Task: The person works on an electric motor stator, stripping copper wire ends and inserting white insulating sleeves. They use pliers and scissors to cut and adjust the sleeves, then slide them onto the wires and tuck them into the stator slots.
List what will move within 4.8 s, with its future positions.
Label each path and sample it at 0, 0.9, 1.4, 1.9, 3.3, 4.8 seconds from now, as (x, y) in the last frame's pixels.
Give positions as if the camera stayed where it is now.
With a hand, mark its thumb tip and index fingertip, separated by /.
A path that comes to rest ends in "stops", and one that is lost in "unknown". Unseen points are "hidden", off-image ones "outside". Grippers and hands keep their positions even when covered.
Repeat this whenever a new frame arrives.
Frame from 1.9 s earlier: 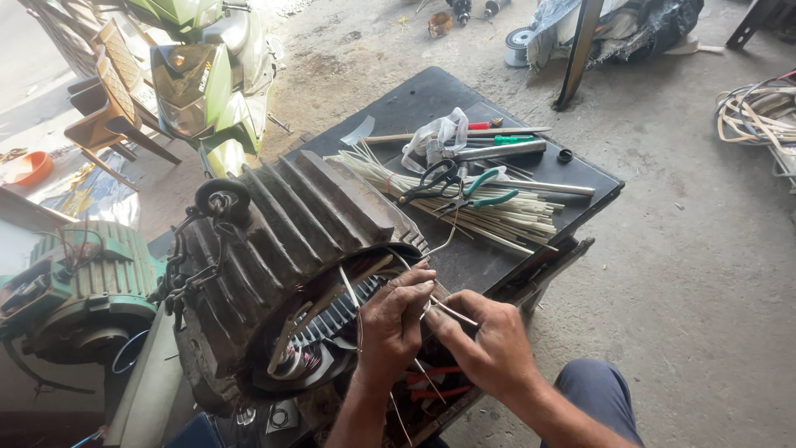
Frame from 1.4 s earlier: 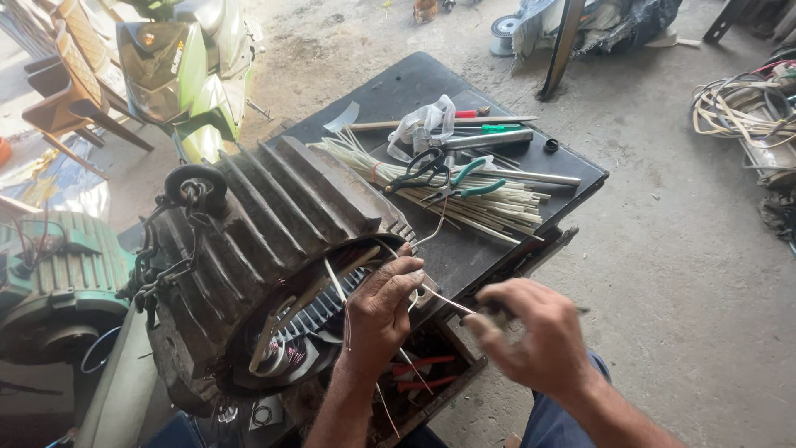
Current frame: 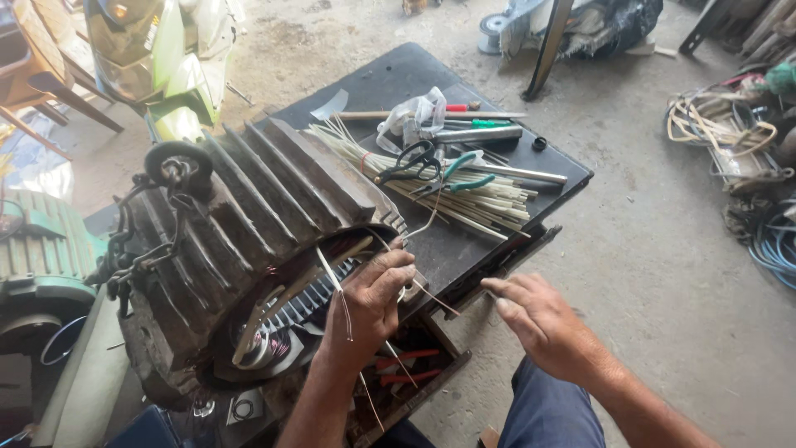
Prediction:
flat dark metal scraping blade: (500, 299) (500, 373) (474, 341) (517, 374) hidden hidden
copper lead wire with white sleeve: (430, 295) (418, 297) (410, 279) (427, 293) (373, 254) (376, 259)
left hand: (394, 278)/(410, 272) (393, 276)/(407, 276) (398, 282)/(412, 273) (396, 282)/(413, 270) (349, 286)/(362, 277) (375, 284)/(376, 270)
right hand: (503, 300)/(489, 279) (442, 329)/(434, 332) (417, 288)/(409, 297) (463, 317)/(450, 294) (496, 373)/(495, 367) (501, 393)/(499, 383)

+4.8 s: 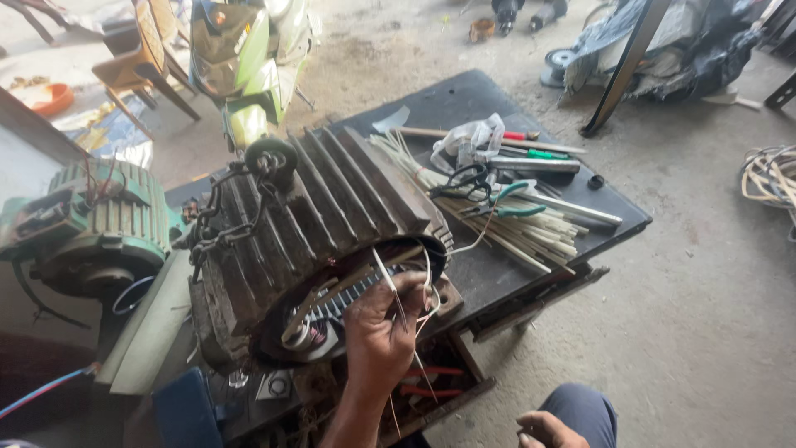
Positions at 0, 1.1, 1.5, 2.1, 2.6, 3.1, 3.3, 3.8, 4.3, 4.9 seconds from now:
flat dark metal scraping blade: hidden hidden hidden (531, 410) (525, 383) (563, 398) (593, 391) (559, 408) (510, 368) (489, 393)
copper lead wire with white sleeve: (428, 268) hidden hidden (457, 308) (452, 291) (453, 304) (453, 318) (426, 203) stops
two-strand copper lead with white sleeve: (392, 286) (392, 286) (392, 286) hidden hidden hidden hidden (441, 306) (435, 302) (437, 295)
left hand: (424, 291)/(426, 278) (481, 273)/(458, 213) (445, 291)/(453, 275) (416, 269)/(428, 274) (426, 279)/(419, 291) (419, 280)/(407, 299) (425, 285)/(409, 306) (422, 283)/(412, 297) (417, 288)/(410, 297) (417, 289)/(402, 298)

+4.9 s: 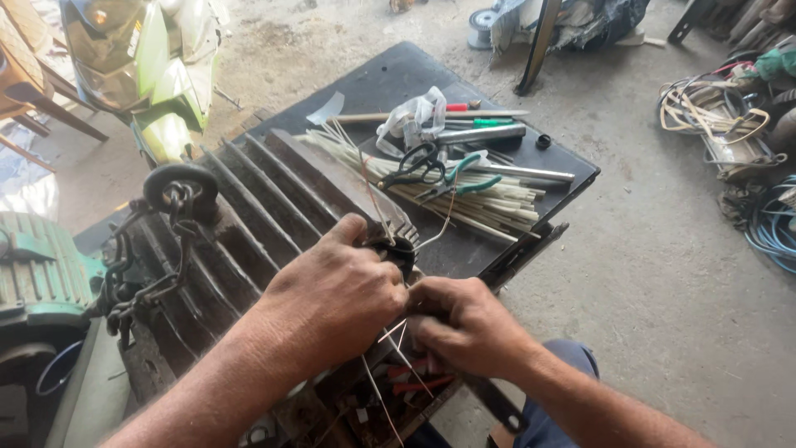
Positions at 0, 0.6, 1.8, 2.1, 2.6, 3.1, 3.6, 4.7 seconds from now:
flat dark metal scraping blade: (479, 386) (488, 370) (483, 328) (482, 319) (489, 298) (497, 273) (507, 241) (450, 364)
two-strand copper lead with white sleeve: (405, 299) (406, 305) (406, 296) (406, 293) (411, 307) (396, 305) (381, 303) (398, 302)
left hand: (382, 297)/(368, 311) (385, 296)/(371, 312) (385, 278)/(388, 287) (358, 284)/(372, 286) (356, 292)/(373, 295) (352, 299)/(374, 311) (336, 300)/(367, 318) (342, 293)/(365, 305)
right hand: (419, 324)/(410, 319) (419, 324)/(412, 323) (506, 325)/(508, 317) (478, 326)/(458, 304) (397, 302)/(400, 301) (483, 305)/(486, 292) (405, 317)/(424, 302) (443, 316)/(441, 356)

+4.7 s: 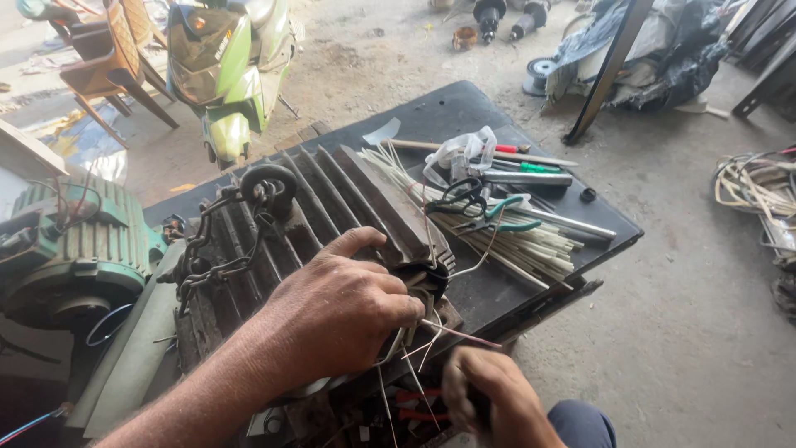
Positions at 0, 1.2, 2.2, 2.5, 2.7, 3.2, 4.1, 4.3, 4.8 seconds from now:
flat dark metal scraping blade: (478, 404) hidden (494, 404) (503, 415) (481, 441) (497, 422) (530, 406) (581, 387) (562, 329)
two-strand copper lead with white sleeve: (448, 330) (439, 334) (427, 343) (421, 348) (421, 361) (413, 346) (457, 305) (424, 250) (439, 241)
left hand: (391, 313)/(411, 328) (386, 320)/(407, 334) (386, 321)/(407, 338) (397, 319)/(413, 339) (394, 320)/(404, 336) (383, 328)/(404, 341) (412, 292)/(415, 300) (415, 265)/(422, 253) (425, 263)/(437, 256)
right hand: (477, 355)/(469, 395) (472, 361)/(485, 341) (468, 354)/(444, 342) (437, 356)/(424, 354) (445, 400)/(433, 401) (424, 367)/(413, 373) (510, 348)/(492, 334) (547, 319)/(528, 290) (460, 272)/(450, 244)

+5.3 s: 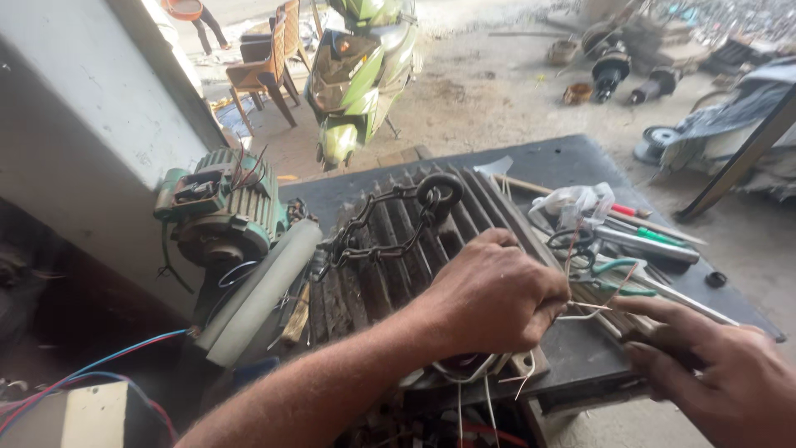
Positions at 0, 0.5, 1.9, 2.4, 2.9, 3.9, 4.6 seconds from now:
flat dark metal scraping blade: (665, 348) (678, 365) (691, 435) (651, 439) (635, 426) hidden hidden
two-strand copper lead with white sleeve: (585, 306) (581, 318) (569, 342) (544, 344) (545, 339) (529, 238) (548, 254)
left hand: (550, 309)/(546, 321) (539, 319)/(536, 329) (517, 330)/(517, 340) (528, 332)/(537, 339) (538, 339)/(544, 339) (515, 256)/(512, 256) (531, 266)/(525, 259)
right hand: (629, 348)/(626, 308) (614, 344)/(611, 326) (615, 371)/(607, 359) (567, 361)/(554, 361) (557, 354)/(540, 351) (589, 300)/(579, 265) (616, 239)/(597, 235)

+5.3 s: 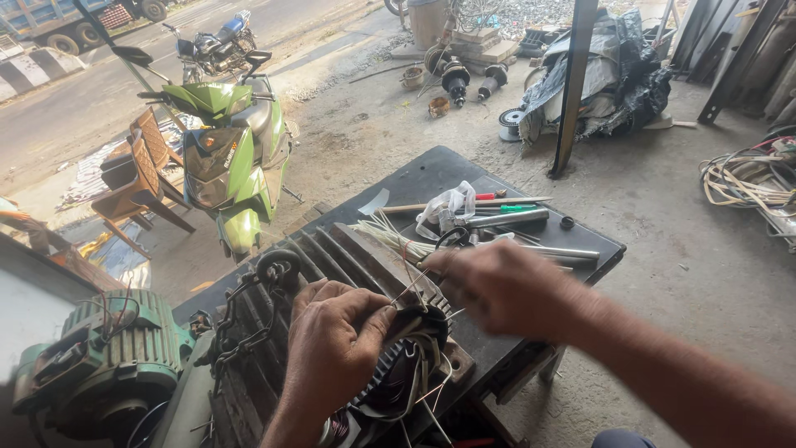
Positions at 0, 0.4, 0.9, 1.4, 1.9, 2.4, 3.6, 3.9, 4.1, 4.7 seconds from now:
flat dark metal scraping blade: hidden hidden hidden hidden (559, 360) (619, 373) hidden hidden (505, 430) hidden
two-strand copper lead with white sleeve: (404, 291) (413, 306) (399, 314) (407, 325) (426, 323) (427, 331) (429, 379) (417, 385) (435, 398) (437, 391)
left hand: (388, 310)/(387, 306) (395, 323)/(393, 312) (396, 324)/(397, 313) (399, 333)/(401, 320) (401, 341)/(399, 329) (401, 342)/(399, 327) (398, 372)/(400, 361) (399, 382)/(409, 370) (401, 380)/(407, 372) (409, 375)/(414, 366)
right hand: (442, 274)/(428, 263) (450, 287)/(450, 292) (409, 317)/(410, 321) (433, 330)/(423, 325) (473, 330)/(453, 313) (540, 322)/(534, 309) (420, 388)/(413, 388) (435, 386)/(430, 403) (497, 401)/(489, 415) (484, 402)/(479, 419)

